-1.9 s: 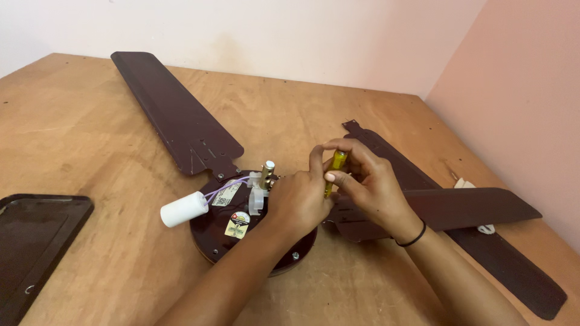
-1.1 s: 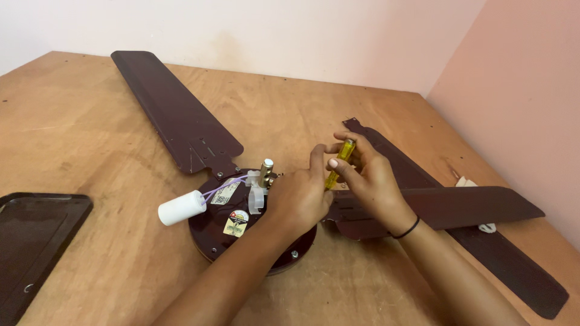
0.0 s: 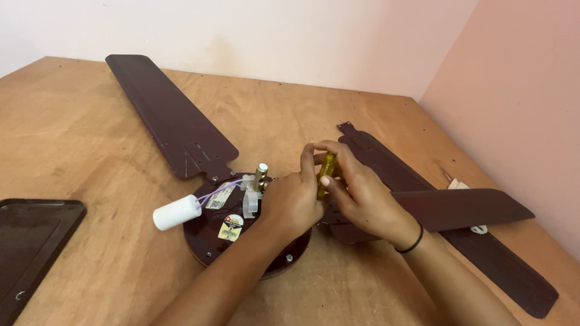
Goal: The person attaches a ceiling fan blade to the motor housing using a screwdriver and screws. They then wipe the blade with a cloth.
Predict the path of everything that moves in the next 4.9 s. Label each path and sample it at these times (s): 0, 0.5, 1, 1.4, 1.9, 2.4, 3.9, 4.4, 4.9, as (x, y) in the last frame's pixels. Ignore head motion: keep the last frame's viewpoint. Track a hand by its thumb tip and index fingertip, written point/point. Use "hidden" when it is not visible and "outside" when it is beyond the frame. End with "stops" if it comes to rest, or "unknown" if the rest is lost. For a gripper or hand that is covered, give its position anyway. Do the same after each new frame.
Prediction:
left hand: (321, 196)/(306, 143) (328, 200)/(302, 137) (327, 199)/(296, 131) (323, 194)/(295, 128) (323, 194)/(298, 133) (322, 199)/(300, 136) (326, 198)/(303, 130) (337, 206)/(308, 143) (332, 204)/(315, 147)
right hand: (321, 179)/(317, 146) (319, 174)/(334, 151) (331, 177)/(322, 146) (321, 189)/(324, 165) (319, 191)/(312, 159) (324, 189)/(319, 163) (321, 181)/(322, 150) (335, 171)/(325, 150) (320, 182)/(340, 168)

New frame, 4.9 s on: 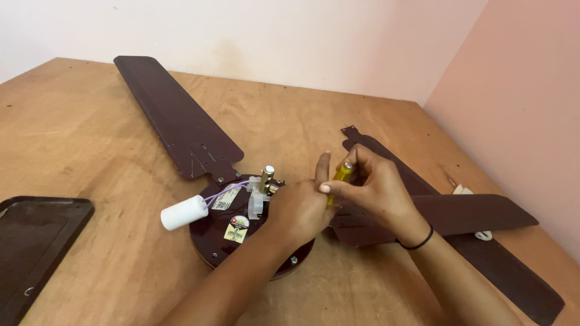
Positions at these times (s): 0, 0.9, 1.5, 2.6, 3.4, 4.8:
yellow screwdriver: (338, 183) (336, 183) (400, 160) (418, 179) (358, 257) (361, 258)
maroon ceiling fan with two blades: (253, 225) (253, 225) (251, 226) (271, 226) (261, 222) (270, 219)
white cloth: (464, 191) (464, 191) (464, 191) (464, 191) (464, 191) (441, 203)
left hand: (336, 208)/(320, 152) (333, 205)/(319, 170) (364, 216)/(317, 138) (318, 126)/(305, 102) (204, 181)/(206, 167) (205, 202)/(195, 201)
right hand: (325, 186)/(345, 173) (335, 183)/(334, 165) (424, 139)/(424, 123) (417, 153)/(403, 130) (335, 251)/(334, 236) (441, 202)/(435, 188)

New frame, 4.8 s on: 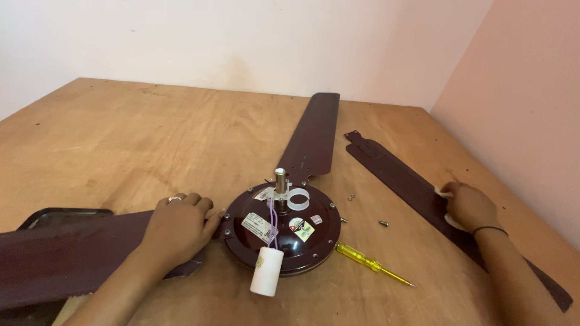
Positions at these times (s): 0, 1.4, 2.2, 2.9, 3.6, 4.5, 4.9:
single maroon fan blade: (438, 211) (438, 211) (438, 211) (439, 209) (445, 190) (442, 162) (335, 158)
white cloth: (452, 206) (418, 216) (399, 214) (415, 205) hidden hidden (378, 156)
left hand: (217, 212)/(207, 212) (215, 214)/(206, 215) (216, 215)/(205, 219) (216, 214)/(205, 216) (215, 215)/(205, 218) (212, 205)/(203, 187) (170, 185)/(208, 176)
right hand: (453, 206)/(446, 192) (404, 199)/(397, 189) (389, 184)/(386, 176) (403, 201)/(411, 191) (431, 179)/(429, 160) (431, 151)/(442, 141) (380, 168)/(368, 158)

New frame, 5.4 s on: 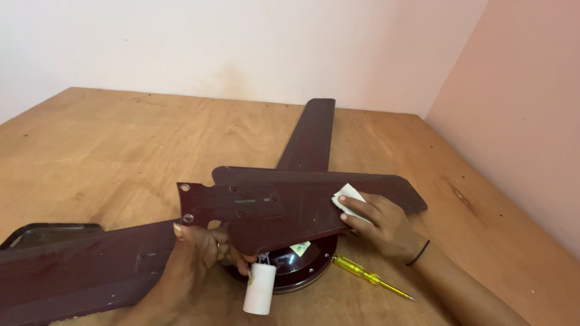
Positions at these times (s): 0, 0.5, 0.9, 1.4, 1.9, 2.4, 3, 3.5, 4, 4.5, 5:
single maroon fan blade: (308, 205) (321, 220) (316, 223) (327, 227) (323, 238) (322, 239) (320, 234) (322, 235) (320, 234) (319, 237) (320, 241)
white cloth: (352, 201) (391, 177) (370, 183) (295, 205) (424, 183) (402, 180) (320, 203) (268, 250) (287, 231) (324, 206) (397, 183)
left hand: (175, 226)/(251, 241) (264, 257)/(254, 236) (249, 250)/(259, 254) (258, 274)/(243, 243) (263, 278)/(251, 246) (261, 278)/(249, 248) (258, 283)/(250, 248) (255, 301)/(249, 253) (253, 282)/(245, 247) (252, 281)/(231, 254) (248, 283)/(234, 261)
right hand: (350, 229)/(343, 212) (389, 176)/(392, 161) (377, 173)/(373, 156) (296, 212)/(291, 198) (429, 170)/(430, 163) (407, 169)/(406, 163) (326, 213)/(319, 186) (287, 286)/(267, 257) (285, 273)/(282, 227) (329, 209)/(322, 189) (399, 176)/(395, 171)

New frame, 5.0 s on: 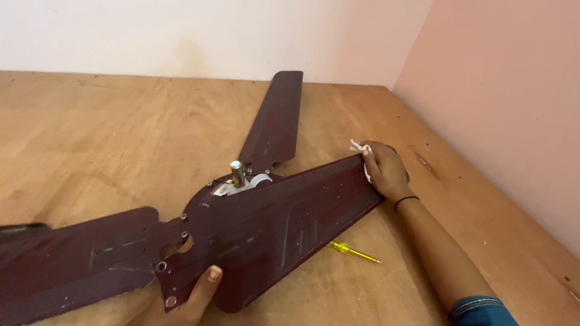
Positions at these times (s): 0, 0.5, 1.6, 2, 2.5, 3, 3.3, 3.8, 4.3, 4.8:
white cloth: (364, 158) (392, 157) (313, 188) (263, 209) (276, 192) (334, 157) (372, 154) (390, 164) (363, 168) (323, 196)
left hand: (217, 269)/(201, 247) (222, 269)/(210, 246) (233, 267)/(219, 251) (233, 269)/(226, 248) (234, 273)/(236, 246) (233, 269)/(237, 240) (234, 270)/(235, 245) (232, 265)/(237, 241) (233, 269)/(217, 258) (231, 266)/(225, 245)
right hand: (366, 150)/(362, 146) (394, 155)/(395, 150) (330, 176)/(314, 183) (279, 221)/(260, 210) (296, 210)/(288, 205) (343, 158)/(340, 154) (375, 150)/(373, 142) (391, 154)/(395, 147) (376, 147)/(362, 154) (329, 169)/(325, 187)

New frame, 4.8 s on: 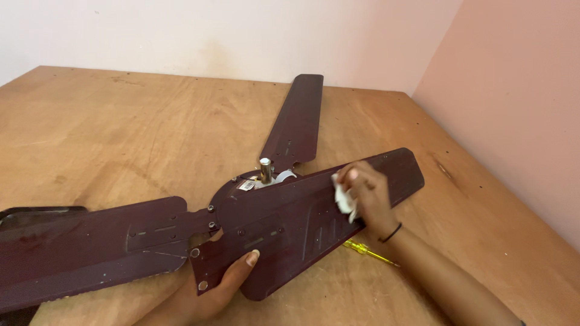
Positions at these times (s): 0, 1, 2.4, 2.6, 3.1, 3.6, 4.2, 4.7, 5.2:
white cloth: (343, 197) (279, 236) (395, 155) (413, 162) (383, 163) (301, 208) (250, 250) (275, 256) (357, 169)
left hand: (255, 258)/(248, 238) (248, 261)/(244, 249) (254, 254)/(253, 238) (253, 256)/(252, 241) (253, 253)/(253, 241) (250, 255)/(255, 238) (236, 278)/(228, 238) (232, 279)/(220, 244) (229, 263)/(211, 236)
right hand: (352, 170)/(346, 188) (283, 249)/(271, 205) (407, 156)/(401, 153) (418, 160)/(418, 156) (393, 164)/(385, 155) (326, 211)/(307, 202) (265, 265)/(245, 258) (290, 270)/(278, 263) (370, 171)/(362, 160)

